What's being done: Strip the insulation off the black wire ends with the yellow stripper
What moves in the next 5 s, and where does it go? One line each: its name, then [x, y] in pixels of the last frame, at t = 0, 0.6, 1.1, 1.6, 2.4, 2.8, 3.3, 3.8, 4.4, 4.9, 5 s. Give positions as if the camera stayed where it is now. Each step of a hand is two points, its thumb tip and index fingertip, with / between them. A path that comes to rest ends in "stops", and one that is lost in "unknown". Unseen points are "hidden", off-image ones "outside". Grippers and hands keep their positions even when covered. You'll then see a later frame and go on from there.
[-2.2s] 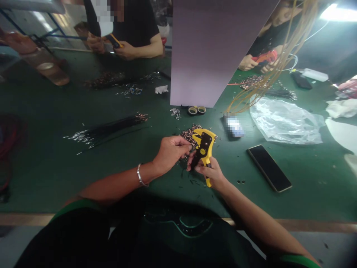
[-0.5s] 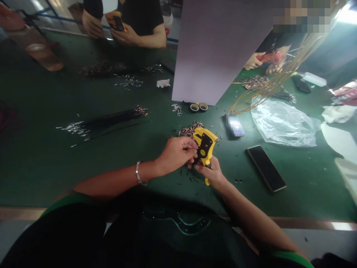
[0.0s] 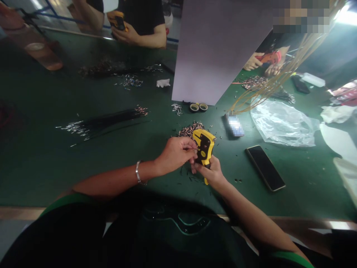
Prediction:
yellow and black wire stripper: [204, 150] [203, 151] [202, 151] [200, 150] [210, 146] [213, 145] [210, 145] [210, 146] stops
short black wire piece: [195, 150] [194, 151] [194, 151] [193, 149] [191, 142] [188, 138] [177, 110] [173, 104] hidden hidden hidden
left hand: [198, 152]/[197, 152] [195, 154]/[196, 153] [197, 153]/[197, 154] [197, 153]/[196, 152] [192, 144]/[191, 142] [189, 136]/[188, 139] [178, 112]/[177, 113] [171, 106]/[172, 103] [131, 129]/[134, 131] [129, 129]/[131, 128] [129, 128]/[131, 127]
right hand: [192, 163]/[196, 161] [193, 165]/[195, 161] [196, 166]/[195, 163] [195, 166]/[196, 164] [199, 161]/[197, 152] [203, 158]/[198, 150] [201, 159]/[198, 150] [201, 160]/[197, 150] stops

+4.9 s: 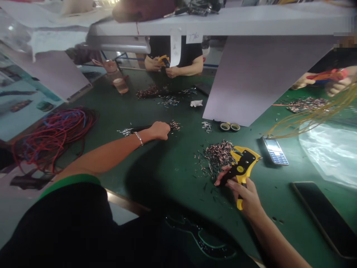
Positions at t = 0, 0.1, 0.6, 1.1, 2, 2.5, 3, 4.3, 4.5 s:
yellow and black wire stripper: [241, 168] [241, 168] [248, 167] [243, 166] [269, 164] [265, 164] [253, 166] [237, 165] [234, 166]
thin black wire: [169, 130] [169, 130] [193, 118] [218, 136] [222, 164] [216, 161] [224, 155] [229, 163] [226, 162]
left hand: [163, 137]/[165, 137] [164, 136]/[166, 136] [192, 122]/[190, 121] [218, 137]/[217, 134] [222, 166]/[222, 168] [214, 160]/[216, 164] [222, 155]/[224, 159] [230, 165]/[233, 171] [231, 166]/[235, 170]
right hand: [228, 180]/[224, 169] [228, 180]/[224, 169] [234, 182]/[228, 167] [235, 185]/[224, 168] [251, 179]/[243, 160] [246, 181]/[240, 164] [234, 181]/[232, 167] [231, 179]/[237, 164] [231, 180]/[237, 164]

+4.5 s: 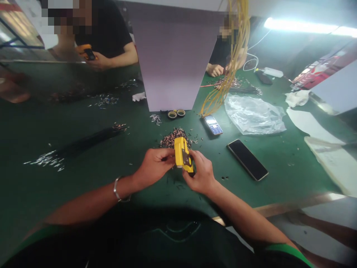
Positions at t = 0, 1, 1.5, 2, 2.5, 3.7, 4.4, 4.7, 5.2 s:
yellow and black wire stripper: [183, 155] [189, 154] [188, 154] [186, 155] [185, 155] [191, 156] [188, 158] stops
thin black wire: [173, 156] [178, 157] [177, 158] [177, 157] [176, 157] [172, 144] [168, 144] stops
left hand: [178, 158]/[183, 160] [173, 158]/[177, 163] [174, 158]/[178, 166] [175, 158]/[177, 165] [174, 158]/[178, 165] [168, 145]/[172, 146] [168, 144]/[169, 146] stops
right hand: [185, 168]/[184, 152] [181, 170]/[180, 167] [183, 170]/[184, 166] [184, 170]/[184, 164] [184, 170]/[186, 168] [185, 176]/[179, 165] [188, 182]/[177, 170] [187, 183]/[177, 171] [184, 181]/[180, 174]

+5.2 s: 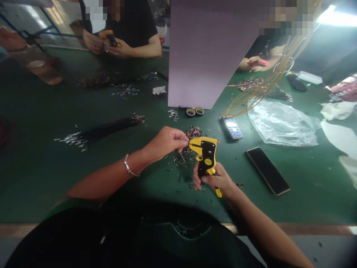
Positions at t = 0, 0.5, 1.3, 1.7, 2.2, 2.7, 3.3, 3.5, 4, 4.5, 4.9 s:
yellow and black wire stripper: [208, 159] [206, 158] [198, 155] [207, 153] [209, 152] [218, 148] [221, 149] [221, 150] [216, 150] [210, 150] [206, 151]
thin black wire: [189, 141] [188, 140] [185, 138] [184, 136] [186, 138] [191, 148] [199, 159] [199, 160] [192, 144] [191, 148] [195, 154]
left hand: [188, 143]/[188, 146] [187, 141]/[188, 143] [187, 140]/[186, 141] [184, 137]/[185, 139] [185, 138]/[188, 140] [189, 147]/[192, 152] [195, 158]/[195, 165] [195, 159]/[195, 165] [188, 143]/[191, 148] [186, 145]/[188, 151] [189, 151]/[191, 157]
right hand: [201, 180]/[196, 172] [195, 177]/[197, 173] [192, 173]/[195, 169] [198, 169]/[200, 164] [200, 170]/[201, 161] [206, 162]/[206, 152] [204, 165]/[207, 158] [203, 165]/[206, 160] [202, 168]/[202, 156] [197, 169]/[197, 157] [195, 170]/[198, 165]

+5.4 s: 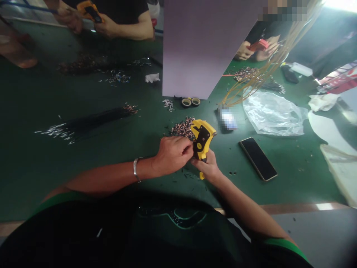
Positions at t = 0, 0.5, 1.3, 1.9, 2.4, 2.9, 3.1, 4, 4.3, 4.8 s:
yellow and black wire stripper: [202, 141] [203, 143] [203, 144] [203, 144] [203, 141] [207, 145] [204, 147] [203, 150] [202, 152] [198, 149]
thin black wire: [192, 144] [193, 145] [194, 146] [193, 143] [187, 134] [185, 126] [186, 127] [186, 133] [186, 133] [184, 130]
left hand: [188, 145]/[189, 150] [190, 145]/[191, 152] [191, 146]/[192, 153] [189, 144]/[195, 146] [186, 137]/[189, 139] [183, 127]/[186, 129] [183, 128]/[186, 129] [186, 134]/[187, 137] [187, 134]/[188, 137] [184, 131]/[184, 133]
right hand: [191, 159]/[196, 156] [192, 160]/[196, 157] [193, 160]/[195, 158] [194, 158]/[195, 156] [195, 156]/[196, 152] [196, 164]/[193, 153] [196, 168]/[192, 157] [195, 170]/[192, 163] [192, 169]/[193, 166] [189, 167]/[191, 162]

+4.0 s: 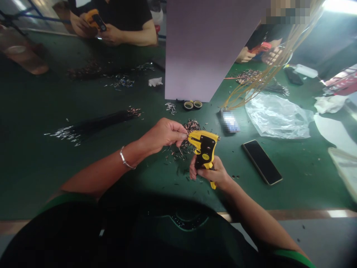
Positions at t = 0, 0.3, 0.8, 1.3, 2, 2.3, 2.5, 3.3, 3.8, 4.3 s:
yellow and black wire stripper: [205, 153] [204, 154] [200, 152] [200, 149] [200, 150] [214, 151] [210, 146] [208, 144] stops
thin black wire: [187, 136] [187, 136] [186, 133] [185, 132] [184, 131] [181, 128] [181, 126] [188, 135] [192, 143] [195, 147]
left hand: [188, 137]/[189, 139] [188, 136]/[190, 140] [186, 134]/[186, 136] [184, 133]/[184, 135] [183, 132]/[184, 134] [179, 128]/[180, 131] [179, 126]/[181, 130] [185, 136]/[188, 139] [190, 145]/[194, 150] [193, 147]/[196, 153]
right hand: [197, 172]/[194, 165] [194, 171]/[195, 168] [191, 169]/[193, 165] [192, 165]/[194, 162] [191, 168]/[192, 162] [197, 166]/[198, 161] [199, 163]/[200, 156] [196, 161]/[195, 149] [194, 164]/[192, 154] [194, 162]/[195, 155]

